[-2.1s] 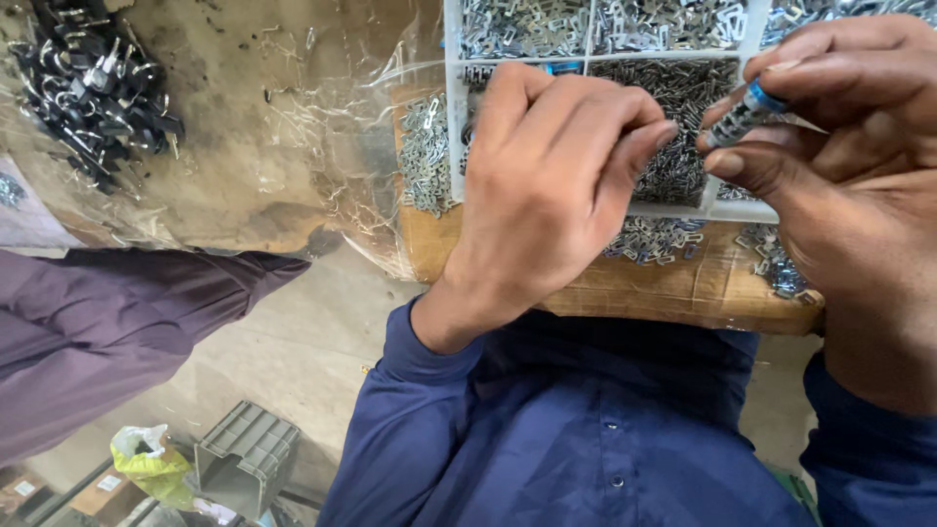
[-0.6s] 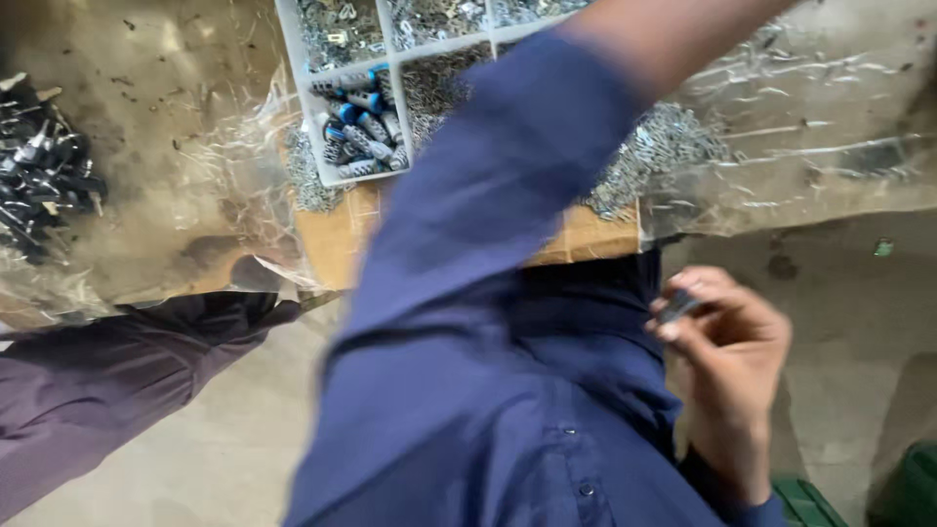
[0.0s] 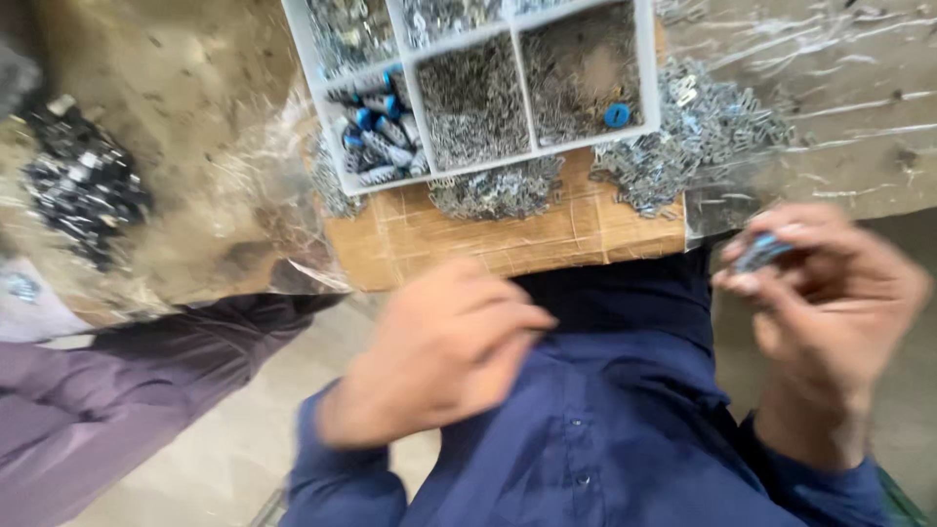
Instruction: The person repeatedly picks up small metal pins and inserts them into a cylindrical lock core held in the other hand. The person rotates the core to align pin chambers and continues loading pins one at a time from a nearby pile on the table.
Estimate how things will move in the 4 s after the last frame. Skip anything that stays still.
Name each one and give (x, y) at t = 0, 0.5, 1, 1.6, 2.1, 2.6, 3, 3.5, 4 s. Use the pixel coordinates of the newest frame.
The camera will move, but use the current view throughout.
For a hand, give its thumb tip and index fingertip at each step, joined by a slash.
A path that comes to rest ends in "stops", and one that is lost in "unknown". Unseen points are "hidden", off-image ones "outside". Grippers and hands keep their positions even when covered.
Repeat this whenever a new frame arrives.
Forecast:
grey lock core with blue cap: (758, 253) (765, 209) (580, 300) (526, 305) (535, 283) (529, 316) (526, 309) (516, 336) (517, 306)
left hand: (531, 321)/(547, 309) (543, 277)/(554, 254) (444, 273)/(429, 253) (427, 255)/(380, 211) (425, 295)/(416, 287) (491, 321)/(487, 303) (496, 322)/(484, 315) (489, 351)/(478, 334) (461, 288)/(434, 265)
right hand: (747, 282)/(786, 249) (727, 238)/(782, 201) (579, 314)/(584, 278) (529, 318)/(526, 288) (534, 307)/(536, 265) (532, 327)/(526, 285) (533, 331)/(523, 289) (525, 356)/(504, 317) (521, 329)/(509, 291)

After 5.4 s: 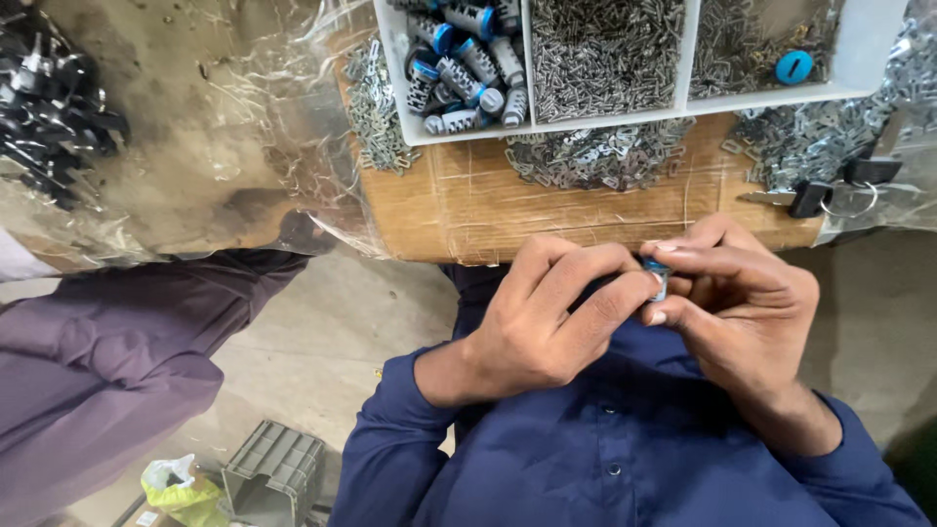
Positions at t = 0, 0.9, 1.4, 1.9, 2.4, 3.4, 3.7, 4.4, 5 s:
grey lock core with blue cap: (656, 278) (696, 294) (613, 341) (629, 302) (621, 303) (630, 276) (611, 315) (691, 291) (794, 312)
left hand: (613, 293)/(643, 278) (613, 272)/(632, 255) (607, 343)/(604, 313) (497, 223)/(447, 162) (503, 245)/(458, 180) (597, 301)/(609, 288) (580, 305)/(578, 276) (634, 301)/(634, 293) (752, 263)/(773, 214)
right hand: (647, 305)/(663, 256) (690, 322)/(708, 276) (627, 341)/(622, 302) (623, 318)/(625, 276) (620, 321)/(620, 275) (627, 306)/(636, 264) (616, 349)/(612, 301) (687, 314)/(708, 264) (775, 337)/(797, 295)

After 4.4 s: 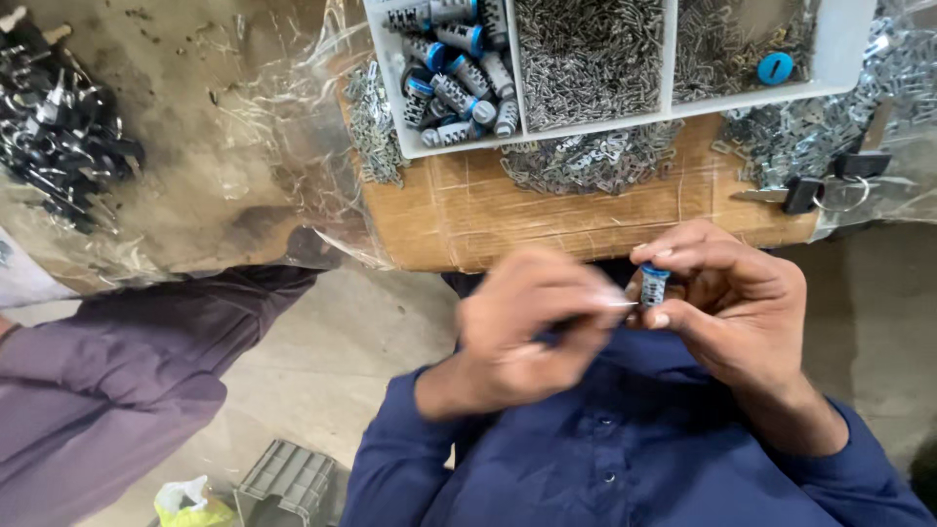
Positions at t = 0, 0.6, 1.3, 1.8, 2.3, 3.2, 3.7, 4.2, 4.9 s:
grey lock core with blue cap: (653, 284) (752, 295) (661, 277) (878, 256) (686, 245) (467, 231) (469, 230) (513, 246) hidden
black-headed keys on a ring: (829, 181) (829, 181) (829, 181) (812, 171) (557, 280) (455, 245) (496, 233) hidden hidden
left hand: (595, 300)/(590, 292) (700, 253)/(709, 205) (619, 315)/(658, 297) (735, 239)/(763, 202) (533, 315)/(517, 295) (419, 262)/(407, 256) (465, 259)/(459, 249) (419, 291)/(417, 280) (502, 315)/(477, 267)
right hand: (653, 307)/(665, 257) (737, 321)/(753, 278) (656, 310)/(665, 257) (894, 282)/(884, 257) (717, 241)/(716, 233) (481, 237)/(469, 221) (496, 234)/(469, 223) (508, 236)/(513, 222) (570, 344)/(610, 227)

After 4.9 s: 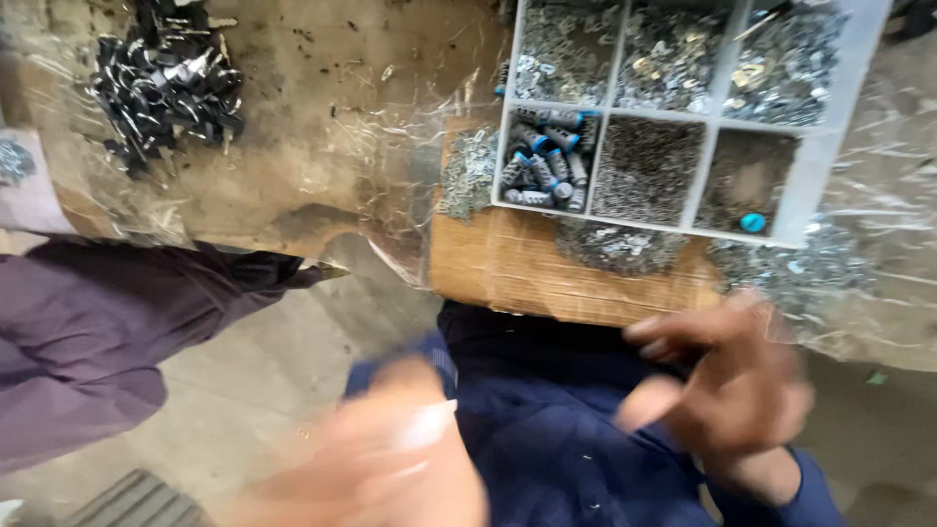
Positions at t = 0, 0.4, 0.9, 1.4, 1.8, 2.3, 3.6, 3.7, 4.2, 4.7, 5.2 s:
grey lock core with blue cap: hidden hidden (766, 135) (728, 163) (715, 161) (714, 173) (707, 184) (708, 185) (707, 192) (721, 181) (719, 185)
left hand: (599, 355)/(591, 315) (571, 193)/(572, 167) (653, 184)/(651, 167) (684, 166)/(691, 148) (672, 174)/(667, 159) (667, 174)/(667, 154) (684, 196)/(676, 188) (687, 196)/(678, 190) (681, 195)/(676, 182) (682, 199)/(677, 181) (690, 196)/(688, 173)
right hand: (614, 399)/(661, 319) (753, 145)/(769, 123) (766, 143)/(750, 110) (720, 186)/(743, 140) (715, 190)/(736, 137) (703, 193)/(729, 154) (702, 196)/(727, 178) (701, 198)/(729, 179) (700, 203)/(733, 179) (714, 198)/(737, 170) (715, 194)/(741, 167)

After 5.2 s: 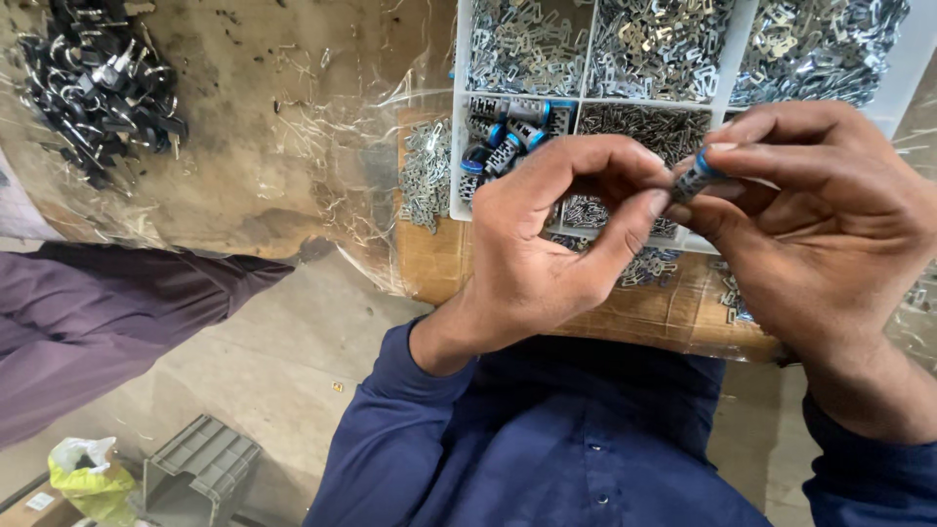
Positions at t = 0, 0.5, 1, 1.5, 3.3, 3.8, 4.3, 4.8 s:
grey lock core with blue cap: (695, 174) (683, 190) (710, 179) (703, 192) (702, 222) (761, 442) (771, 413) outside
left hand: (651, 196)/(644, 170) (667, 203)/(648, 167) (663, 205)/(657, 182) (666, 206)/(659, 187) (627, 233)/(616, 197) unknown
right hand: (692, 184)/(721, 152) (692, 200)/(710, 169) (689, 202)/(738, 161) (687, 208)/(723, 181) (701, 227)/(740, 189) (735, 459)/(787, 437) (751, 435)/(795, 411) (889, 392)/outside

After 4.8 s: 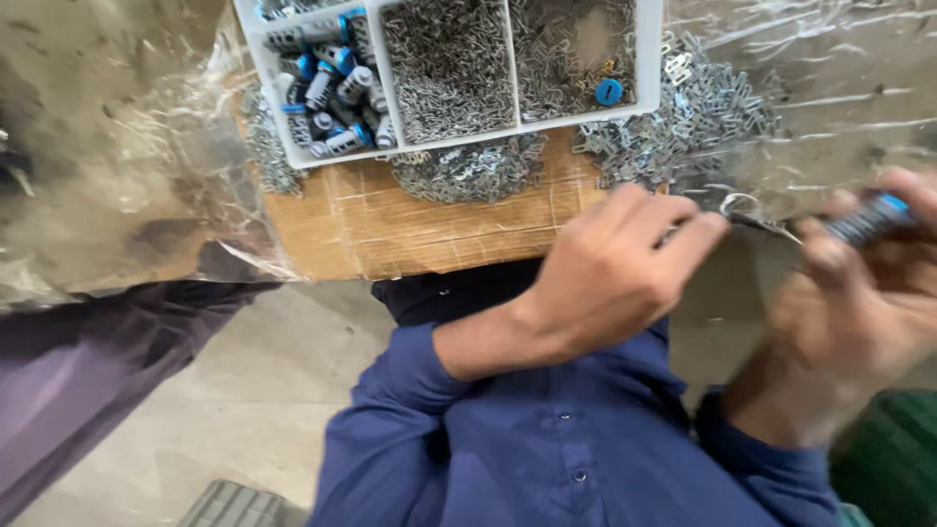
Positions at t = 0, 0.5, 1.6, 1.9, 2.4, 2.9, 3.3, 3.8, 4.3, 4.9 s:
grey lock core with blue cap: (867, 220) (834, 119) (586, 294) (555, 312) (519, 299) (524, 300) (527, 301) (529, 297) (526, 278) (522, 299)
black-headed keys on a ring: (728, 217) (694, 211) stops
left hand: (682, 248)/(709, 219) (552, 246)/(566, 219) (532, 295)/(533, 273) (513, 316)/(518, 293) (403, 220)/(358, 180) (390, 245)/(358, 213) (475, 251)/(450, 197) (446, 264)/(413, 212) (444, 286)/(433, 275) (435, 284)/(422, 259)
right hand: (805, 238)/(869, 209) (758, 157)/(818, 119) (582, 314)/(588, 274) (554, 324)/(550, 280) (524, 322)/(515, 273) (525, 320)/(518, 272) (529, 320)/(523, 276) (533, 317)/(529, 276) (526, 304)/(529, 259) (529, 321)/(525, 282)

